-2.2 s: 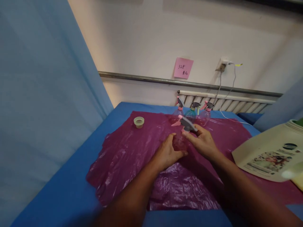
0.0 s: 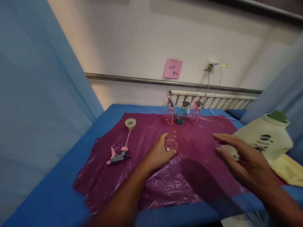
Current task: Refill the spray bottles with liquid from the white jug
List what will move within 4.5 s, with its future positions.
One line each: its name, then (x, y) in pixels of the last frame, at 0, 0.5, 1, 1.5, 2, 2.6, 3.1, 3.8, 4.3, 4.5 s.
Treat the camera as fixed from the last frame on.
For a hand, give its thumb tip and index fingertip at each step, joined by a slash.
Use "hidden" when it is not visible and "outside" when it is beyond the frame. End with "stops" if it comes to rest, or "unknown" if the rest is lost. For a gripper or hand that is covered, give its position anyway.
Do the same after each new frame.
clear pink spray bottle body: (171, 144) (173, 141) (175, 136) (174, 137) (172, 139) (173, 140) (171, 130) (174, 123) (172, 123) (171, 123)
white jug with green spout: (262, 140) (262, 140) (250, 136) (239, 132) (223, 134) (221, 134) (219, 134) (217, 135) stops
right hand: (216, 151)/(215, 138) (276, 145)/(289, 140) unknown

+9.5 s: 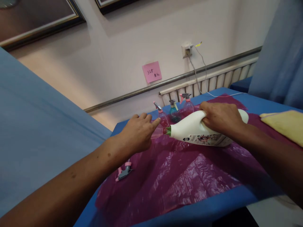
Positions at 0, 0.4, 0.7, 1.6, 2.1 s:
clear pink spray bottle body: (157, 131) (157, 130) (158, 129) (160, 123) (165, 119)
left hand: (148, 136)/(159, 120) (148, 134)/(160, 120) (148, 134)/(160, 119) (151, 131)/(161, 122) (158, 126)/(168, 119)

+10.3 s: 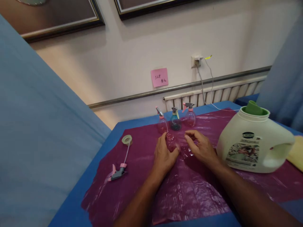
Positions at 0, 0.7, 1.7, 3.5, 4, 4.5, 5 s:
white jug with green spout: (252, 141) (252, 141) (252, 141) (248, 144) (242, 143) (228, 140) (223, 139)
left hand: (176, 148)/(167, 133) (165, 146)/(163, 156) (160, 143)/(164, 166) (174, 152)/(164, 139) (176, 153)/(165, 138) (169, 152)/(162, 137) (174, 156)/(167, 140)
right hand: (186, 137)/(185, 135) (181, 143)/(186, 150) (181, 142)/(189, 159) (271, 141)/(266, 142) (264, 141)/(264, 137) (248, 132)/(243, 127) (239, 126)/(229, 118)

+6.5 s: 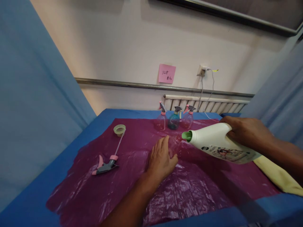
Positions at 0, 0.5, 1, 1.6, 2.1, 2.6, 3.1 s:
white jug with green spout: (222, 143) (224, 142) (225, 141) (226, 141) stops
right hand: (228, 129)/(222, 125) (229, 128)/(222, 126) (230, 127)/(222, 125) (233, 126)/(223, 125) stops

